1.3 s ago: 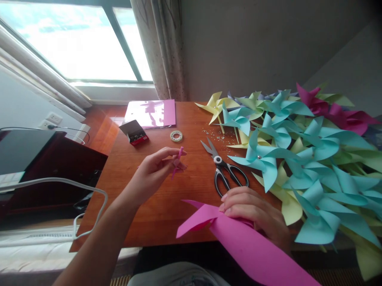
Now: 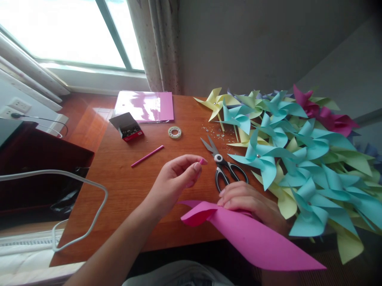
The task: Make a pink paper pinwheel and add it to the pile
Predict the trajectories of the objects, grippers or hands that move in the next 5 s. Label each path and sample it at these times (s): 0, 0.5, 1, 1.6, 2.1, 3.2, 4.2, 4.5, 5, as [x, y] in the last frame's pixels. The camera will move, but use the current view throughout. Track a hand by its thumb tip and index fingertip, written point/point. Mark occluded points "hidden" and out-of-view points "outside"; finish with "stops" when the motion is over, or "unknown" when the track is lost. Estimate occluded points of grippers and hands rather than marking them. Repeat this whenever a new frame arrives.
pink paper pinwheel: [226, 221] [224, 221] [229, 233] [222, 217] [221, 213] [217, 209] [216, 207] stops
pink stick: [199, 164] [191, 175] [192, 180] [205, 184] [206, 184] [213, 188] stops
left hand: [204, 165]/[205, 164] [201, 163]/[201, 163] [204, 168]/[200, 166] [213, 181]/[210, 180] [213, 180]/[210, 183] [216, 189]/[214, 190] [215, 189]/[213, 189] [215, 188]/[213, 189] [216, 190]/[212, 194]
right hand: [230, 217]/[220, 212] [234, 215]/[220, 211] [239, 222]/[223, 224] [232, 206]/[217, 207] [229, 202]/[217, 202] [223, 193]/[214, 199] [218, 193]/[211, 200] stops

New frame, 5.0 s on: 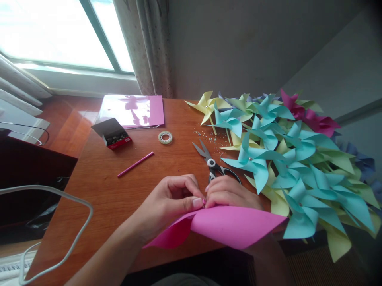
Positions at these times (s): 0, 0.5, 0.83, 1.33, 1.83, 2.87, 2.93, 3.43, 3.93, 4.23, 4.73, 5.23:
pink paper pinwheel: [207, 221] [208, 219] [208, 217] [209, 227] [209, 233] [210, 229] [210, 227] [212, 229] [211, 233] [209, 230] [205, 202] [225, 171]
pink stick: [204, 202] [204, 203] [205, 203] [205, 204] [205, 209] [206, 207] [206, 206] [207, 207] [205, 211] [206, 208] [199, 208] [194, 207]
left hand: [207, 203]/[203, 207] [209, 205]/[204, 207] [209, 202]/[204, 204] [207, 207]/[208, 211] [207, 214]/[206, 215] [206, 210]/[208, 212] [206, 209]/[208, 210] [209, 210]/[209, 212] [207, 215]/[204, 217] [208, 211]/[206, 215] [207, 197]/[208, 190] [199, 205]/[206, 201]
right hand: [208, 205]/[203, 214] [207, 202]/[205, 212] [208, 201]/[206, 210] [218, 210]/[205, 212] [216, 218]/[206, 219] [220, 213]/[209, 215] [221, 214]/[209, 213] [219, 215]/[206, 216] [216, 220]/[206, 220] [216, 216]/[206, 218] [214, 199]/[215, 198] [235, 177]/[235, 175]

